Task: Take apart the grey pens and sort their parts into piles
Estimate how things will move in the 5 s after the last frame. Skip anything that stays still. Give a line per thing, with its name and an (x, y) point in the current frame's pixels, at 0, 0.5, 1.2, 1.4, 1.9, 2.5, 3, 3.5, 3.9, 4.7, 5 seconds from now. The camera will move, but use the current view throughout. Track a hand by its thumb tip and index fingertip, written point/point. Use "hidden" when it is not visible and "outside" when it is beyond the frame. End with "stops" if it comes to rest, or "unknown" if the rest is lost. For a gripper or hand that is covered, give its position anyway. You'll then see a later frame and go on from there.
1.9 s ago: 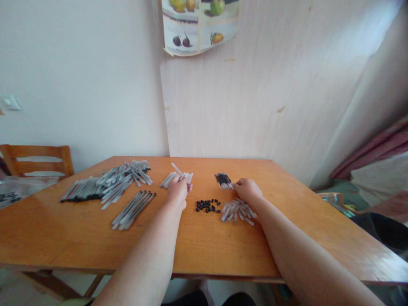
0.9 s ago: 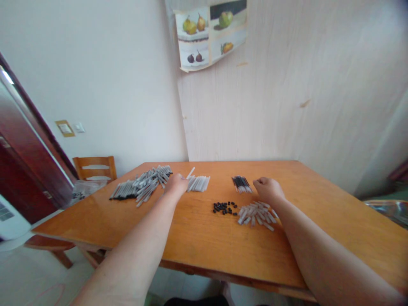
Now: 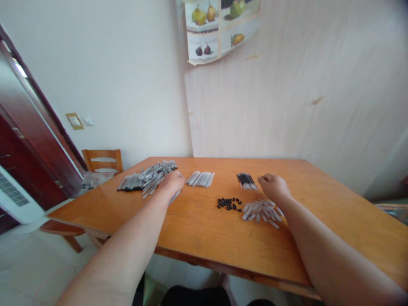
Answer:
grey pen (barrel): hidden hidden (179, 196) (182, 192) (213, 176) (223, 172) (223, 172) (203, 169) (207, 170) (210, 173) (213, 173)
translucent pen cap: hidden hidden hidden hidden (216, 189) (232, 182) (234, 182) (242, 183) (258, 190) (254, 199) (255, 202)
left hand: (184, 181)/(183, 182) (175, 197)/(174, 198) (178, 199)/(175, 200) (181, 195)/(177, 199) (214, 174)/(216, 173) (226, 171)/(226, 172) (226, 170)/(226, 173) (209, 163)/(207, 170) (213, 166)/(210, 172) (212, 162)/(216, 168) (207, 163)/(217, 170)
right hand: (259, 179)/(260, 184) (259, 179)/(261, 185) (260, 179)/(260, 184) (260, 178)/(261, 183) (236, 182)/(235, 189) (232, 184)/(233, 191) (235, 186)/(240, 195) (242, 185)/(248, 193) (260, 195)/(262, 199) (260, 200)/(254, 202) (258, 199)/(252, 201)

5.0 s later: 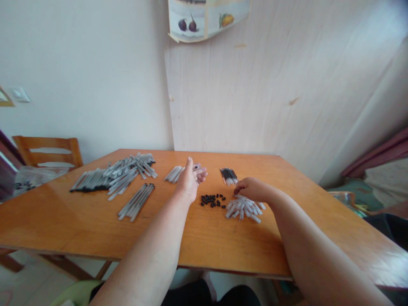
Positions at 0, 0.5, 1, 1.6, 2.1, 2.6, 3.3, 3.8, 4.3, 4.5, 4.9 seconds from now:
grey pen (barrel): (196, 168) (205, 170) (207, 169) (205, 170) (204, 170) (203, 170) (204, 172) stops
left hand: (190, 157)/(200, 165) (210, 170)/(203, 162) (213, 171)/(209, 169) (213, 170)/(208, 171) (212, 169)/(207, 171) (212, 170)/(207, 172) stops
right hand: (240, 194)/(235, 197) (219, 183)/(219, 190) (218, 180)/(219, 187) (219, 182)/(220, 188) (218, 181)/(219, 189) (219, 181)/(219, 188) (218, 181)/(219, 187) (218, 184)/(220, 187) (217, 185)/(221, 185) (218, 183)/(220, 189) (220, 186)/(222, 186)

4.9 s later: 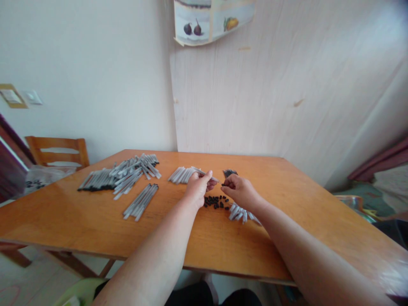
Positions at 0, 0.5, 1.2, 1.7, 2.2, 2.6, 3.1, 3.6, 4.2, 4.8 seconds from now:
grey pen (barrel): (205, 175) (200, 175) (205, 177) (185, 169) (189, 170) (190, 168) (198, 165) (194, 164) (177, 171) (177, 173)
small black pen end plug: (222, 184) (221, 198) hidden hidden hidden hidden hidden hidden hidden hidden
black ink refill: hidden hidden hidden (231, 169) (239, 175) (239, 178) stops
left hand: (213, 170)/(208, 175) (206, 169)/(203, 174) (212, 172)/(208, 176) (190, 165)/(191, 169) (195, 169)/(195, 172) (199, 171)/(198, 172) (201, 173)/(200, 174) (196, 172)/(193, 169) (175, 179)/(174, 177) (177, 179)/(177, 176)
right hand: (223, 188)/(225, 188) (224, 198)/(223, 197) (224, 186)/(224, 189) (241, 176)/(242, 180) (249, 181)/(249, 184) (246, 183)/(246, 186) (246, 180)/(245, 183) (247, 176)/(247, 181) stops

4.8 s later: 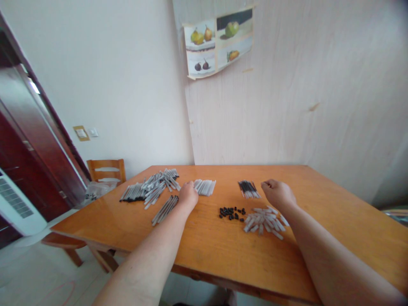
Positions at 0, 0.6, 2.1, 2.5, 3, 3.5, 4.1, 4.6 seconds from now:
grey pen (barrel): (168, 211) (168, 211) (168, 211) (175, 214) (180, 215) (193, 208) (196, 215) (199, 216)
translucent pen cap: hidden hidden hidden hidden hidden (205, 220) (211, 229) (212, 228)
left hand: (195, 190)/(195, 188) (197, 189)/(196, 188) (171, 221)/(168, 219) (172, 222)/(173, 221) (173, 223)/(174, 222) (204, 217)/(204, 214) (202, 214)/(204, 213) (203, 212)/(203, 214)
right hand: (263, 184)/(264, 190) (265, 183)/(265, 189) (287, 230)/(288, 244) (289, 229)/(291, 243) (290, 232)/(296, 250) (221, 229)/(221, 235) (212, 226)/(211, 238) (211, 229)/(215, 239)

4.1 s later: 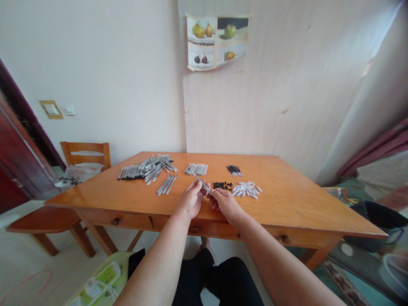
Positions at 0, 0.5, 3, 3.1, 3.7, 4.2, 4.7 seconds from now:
grey pen (barrel): (200, 181) (200, 183) (207, 183) (207, 183) (214, 181) (203, 182) (203, 182)
translucent pen cap: (209, 192) (209, 193) (248, 184) (238, 188) hidden hidden hidden
right hand: (211, 189)/(209, 198) (209, 193)/(212, 201) (247, 184)/(245, 190) (237, 186)/(237, 195) (223, 187)/(220, 196) (218, 189)/(216, 198) (218, 190)/(218, 196)

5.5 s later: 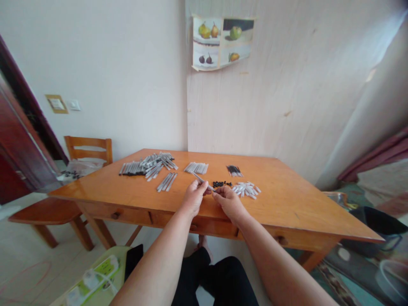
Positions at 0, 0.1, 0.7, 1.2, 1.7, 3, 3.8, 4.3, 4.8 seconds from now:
grey pen (barrel): (203, 181) (202, 181) (203, 180) (204, 178) (203, 173) (205, 174) (198, 174) (198, 173) (197, 168)
small black pen end plug: (214, 190) (214, 190) (214, 189) (215, 186) (230, 177) (217, 181) hidden hidden hidden
left hand: (209, 182)/(207, 185) (208, 182)/(207, 185) (209, 180)/(207, 183) (209, 176)/(207, 181) (207, 168)/(206, 172) (208, 169)/(207, 173) (203, 171)/(202, 172) (204, 171)/(202, 172) (206, 174)/(202, 173)
right hand: (213, 192)/(215, 194) (215, 190)/(215, 195) (214, 189)/(216, 194) (215, 187)/(216, 191) (231, 179)/(230, 181) (218, 181)/(218, 184) (242, 168)/(243, 172) (241, 173)/(242, 176) (238, 170)/(241, 175)

